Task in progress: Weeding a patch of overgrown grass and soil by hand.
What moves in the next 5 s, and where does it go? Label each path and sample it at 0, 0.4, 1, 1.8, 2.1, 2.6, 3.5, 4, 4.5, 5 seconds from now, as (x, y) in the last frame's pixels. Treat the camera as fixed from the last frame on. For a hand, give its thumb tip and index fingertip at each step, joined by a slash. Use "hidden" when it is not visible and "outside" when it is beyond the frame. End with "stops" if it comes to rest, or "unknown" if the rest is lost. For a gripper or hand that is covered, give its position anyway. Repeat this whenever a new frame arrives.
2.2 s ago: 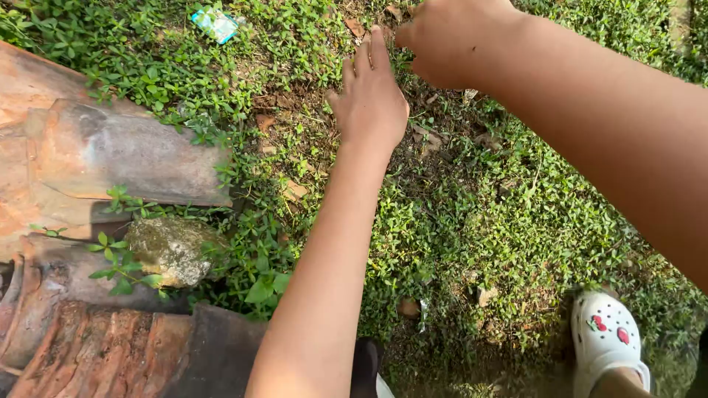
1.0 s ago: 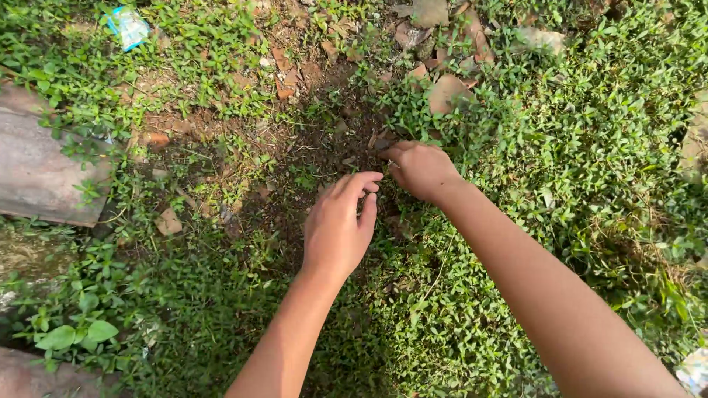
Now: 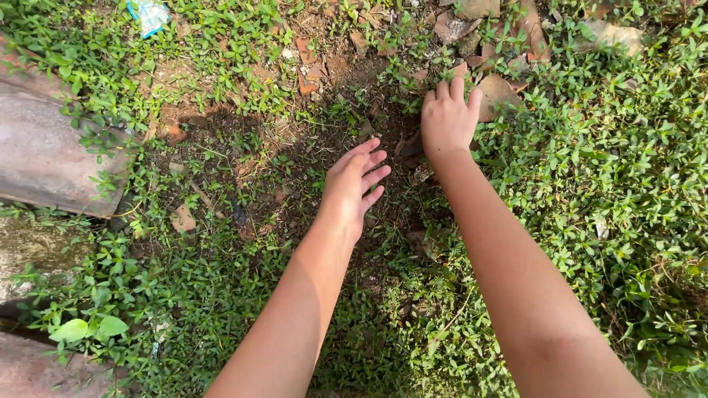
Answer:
bunch of green weeds: hidden hidden (400, 164) (372, 172) (378, 161) (381, 161) (367, 175) (371, 174) (363, 161) (360, 169)
left hand: (363, 156)/(377, 143) (364, 170)/(377, 158) (396, 183)/(390, 158) (367, 175)/(363, 171) (372, 162)/(370, 161) (376, 168)/(379, 168) (364, 171)/(370, 175) (367, 170)/(373, 175) (360, 167)/(360, 166) (353, 167)/(353, 166)
right hand: (434, 105)/(437, 101) (428, 137)/(431, 134) (400, 164)/(401, 170) (415, 141)/(425, 133) (421, 136)/(424, 136) (388, 172)/(392, 168) (402, 136)/(414, 128) (401, 133)/(407, 128) (369, 168)/(374, 164) (403, 155)/(389, 140)

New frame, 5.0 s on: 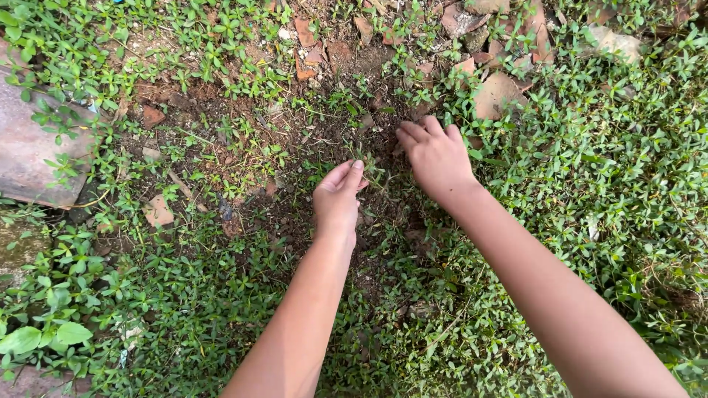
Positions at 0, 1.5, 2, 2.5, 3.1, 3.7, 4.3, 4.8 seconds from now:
bunch of green weeds: (366, 166) (385, 157) (385, 172) (375, 178) (380, 179) (404, 189) (392, 193) (367, 193)
left hand: (360, 164)/(358, 162) (377, 161)/(378, 157) (386, 172)/(390, 175) (373, 177)/(378, 179) (377, 183)/(374, 178) (393, 190)/(390, 183) (382, 192)/(379, 185) (358, 195)/(356, 189)
right hand: (413, 153)/(399, 137) (404, 177)/(392, 153) (452, 107)/(458, 93) (466, 151)/(465, 149) (387, 194)/(393, 191) (419, 173)/(393, 180) (467, 164)/(461, 152) (461, 173)/(458, 162)

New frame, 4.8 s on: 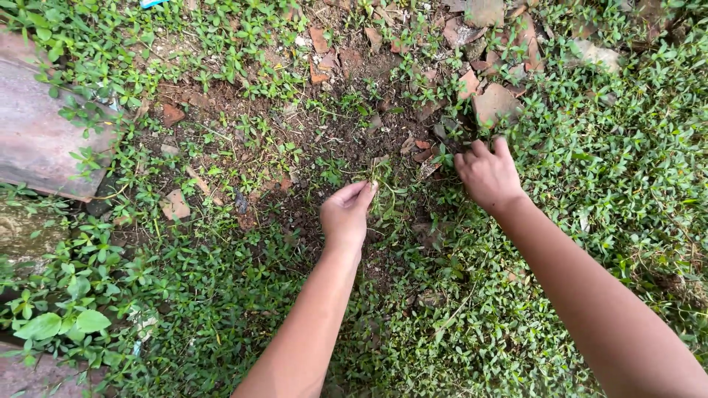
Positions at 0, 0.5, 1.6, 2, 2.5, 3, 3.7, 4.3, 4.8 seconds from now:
bunch of green weeds: (381, 186) (389, 181) (407, 176) (446, 169) (548, 63) outside (662, 335) (694, 322) (694, 322)
left hand: (373, 187)/(370, 182) (379, 179)/(376, 173) (403, 179)/(400, 174) (442, 181)/(437, 173) (552, 133)/(540, 113) outside outside (613, 301)/(648, 262) (491, 243)/(510, 197)
right hand: (468, 169)/(465, 159) (520, 198)/(515, 191) (492, 162)/(487, 152) (527, 158)/(529, 167) (581, 135)/(559, 128) outside outside (678, 308)/(685, 299) (525, 231)/(524, 221)

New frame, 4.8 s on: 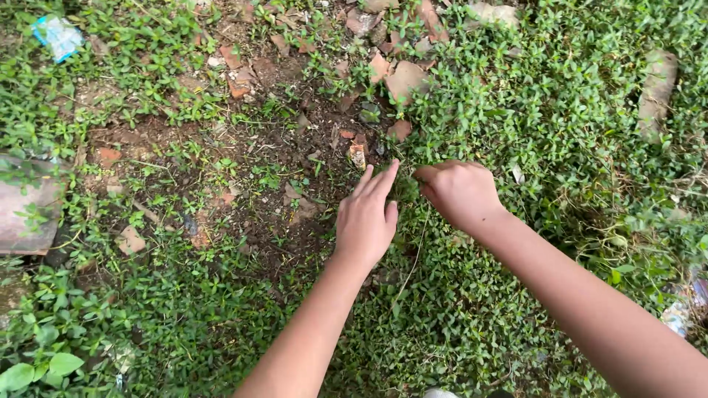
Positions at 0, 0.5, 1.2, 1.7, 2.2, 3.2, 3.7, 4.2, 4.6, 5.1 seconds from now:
bunch of weeds with a dry leaf: hidden hidden hidden hidden hidden hidden hidden (244, 171) (91, 203) (107, 224)
left hand: (392, 203)/(394, 157) (315, 170)/(304, 133) (292, 176)/(287, 151) (293, 168)/(287, 144) (278, 136)/(271, 110) (283, 154)/(278, 128) (270, 170)/(263, 143) (185, 298)/(181, 245) (109, 301)/(119, 252) (111, 244)/(129, 227)
right hand: (423, 187)/(421, 178) (350, 126)/(330, 107) (343, 115)/(350, 114) (311, 124)/(306, 115) (329, 108)/(331, 101) (361, 108)/(354, 86) (360, 159)/(350, 150) (253, 190)/(256, 185) (100, 226)/(122, 220) (97, 242)/(96, 229)

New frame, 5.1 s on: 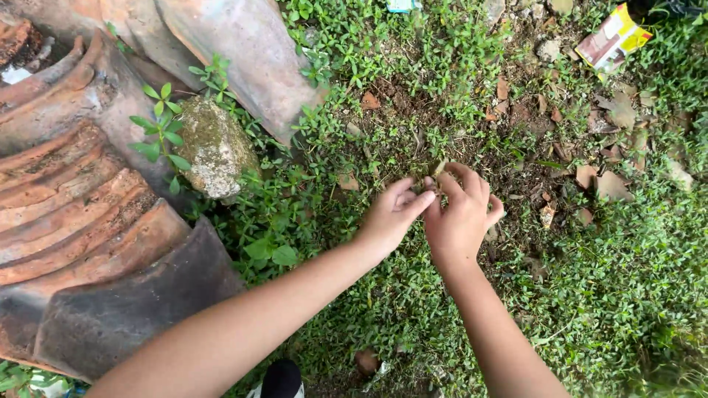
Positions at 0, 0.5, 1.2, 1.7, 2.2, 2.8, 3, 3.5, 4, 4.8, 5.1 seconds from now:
bunch of weeds with a dry leaf: (434, 177) (412, 142) (406, 124) (405, 135) (428, 142) (385, 160) (397, 157) (418, 155) (432, 147) (411, 120) (409, 122)
left hand: (427, 194)/(416, 180) (414, 149)/(416, 164) (404, 123)/(406, 125) (401, 137)/(412, 143) (419, 142)/(420, 159) (387, 163)/(394, 173) (402, 162)/(408, 175) (420, 156)/(424, 166) (436, 152)/(427, 161) (406, 118)/(411, 137) (407, 118)/(415, 137)
right hand: (431, 190)/(435, 178) (410, 163)/(415, 142) (444, 139)/(450, 134) (443, 153)/(444, 152) (434, 151)/(438, 161) (438, 149)/(440, 139) (470, 139)/(463, 115) (438, 168)/(442, 178) (436, 155)/(452, 141) (463, 122)/(470, 109) (468, 124)/(471, 125)

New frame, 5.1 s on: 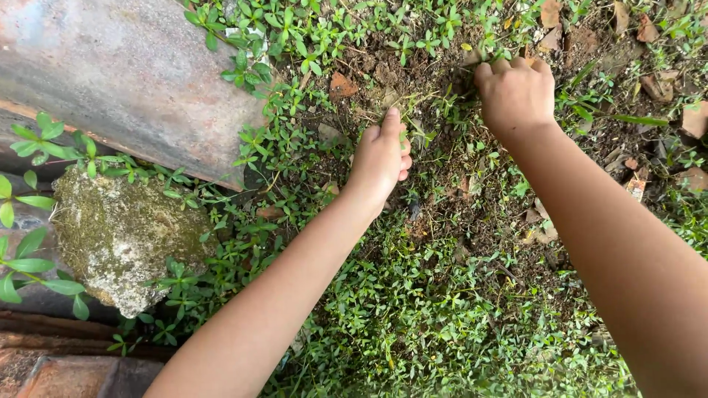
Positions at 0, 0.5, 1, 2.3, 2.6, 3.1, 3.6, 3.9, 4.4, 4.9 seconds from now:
bunch of weeds with a dry leaf: (398, 111) (416, 123) (412, 127) outside (389, 19) (392, 64) (343, 50) (373, 60) (368, 71) (380, 90)
left hand: (393, 110)/(411, 128) (421, 126)/(417, 156) (417, 138)/(409, 162) outside/(407, 30) (394, 30)/(408, 54) (410, 68)/(380, 75) (351, 51)/(377, 89) (383, 59)/(400, 107) (377, 71)/(396, 104) (391, 93)/(404, 110)
right hand: (490, 84)/(494, 81) (493, 166)/(501, 175) (423, 153)/(425, 145) (482, 14)/(480, 25) (454, 95)/(462, 99) (409, 92)/(414, 95) (444, 32)/(432, 6) (425, 4)/outside (446, 23)/(455, 22) (432, 117)/(442, 129)

